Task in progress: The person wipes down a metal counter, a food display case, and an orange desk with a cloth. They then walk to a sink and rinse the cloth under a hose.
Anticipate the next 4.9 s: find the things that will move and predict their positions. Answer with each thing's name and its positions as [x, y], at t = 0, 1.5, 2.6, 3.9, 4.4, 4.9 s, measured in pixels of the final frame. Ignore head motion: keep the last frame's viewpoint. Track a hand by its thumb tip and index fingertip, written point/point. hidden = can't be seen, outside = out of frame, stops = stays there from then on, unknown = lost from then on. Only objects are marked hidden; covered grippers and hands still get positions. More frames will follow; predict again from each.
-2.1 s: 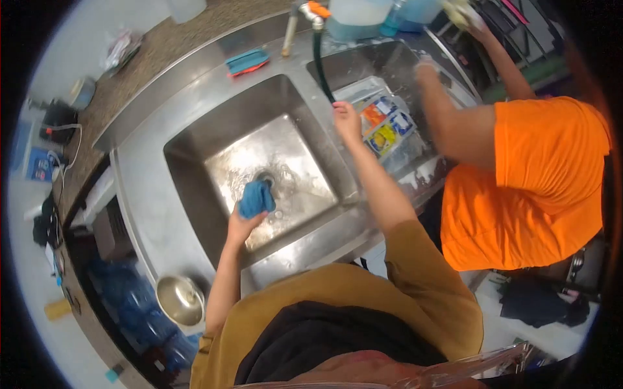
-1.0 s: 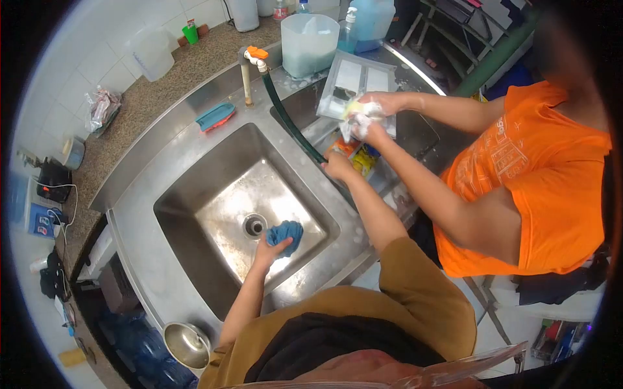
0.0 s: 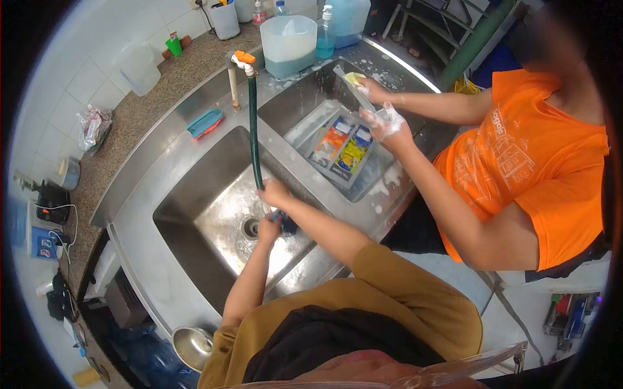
blue cloth: [282, 221] [286, 229] [271, 221] [238, 235] [250, 252] [260, 235]
dark green hose: [254, 134] [256, 133] [253, 137] [270, 122] stops
left hand: [281, 214]/[279, 217] [287, 228]/[285, 224] [255, 212]/[259, 213] [206, 239]/[211, 237] [230, 234]/[249, 234] [248, 233]/[258, 230]
right hand: [255, 192]/[261, 189] [263, 190]/[266, 187] [254, 196]/[257, 199] [258, 236]/[255, 219] [255, 258]/[245, 242] [259, 214]/[252, 214]

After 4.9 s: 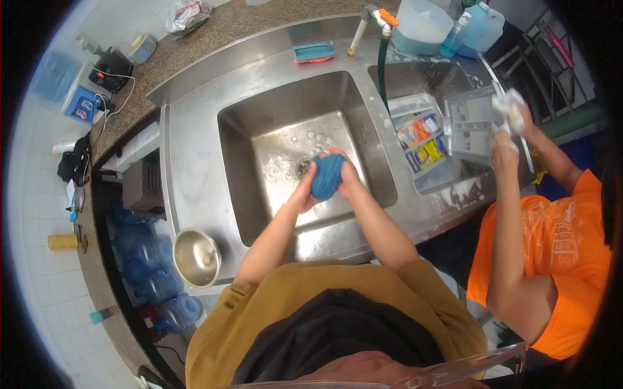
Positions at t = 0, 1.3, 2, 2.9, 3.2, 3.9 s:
blue cloth: [327, 176] [318, 168] [316, 183] [382, 356] [400, 366] [387, 357]
left hand: [319, 168]/[329, 170] [330, 188]/[327, 185] [325, 204]/[320, 185] [378, 338]/[390, 331] [391, 348]/[394, 346] [373, 345]/[380, 340]
right hand: [336, 157]/[329, 153] [311, 154]/[316, 147] [313, 168]/[323, 156] [398, 372]/[410, 366] [413, 379]/[421, 372] [392, 361]/[396, 353]

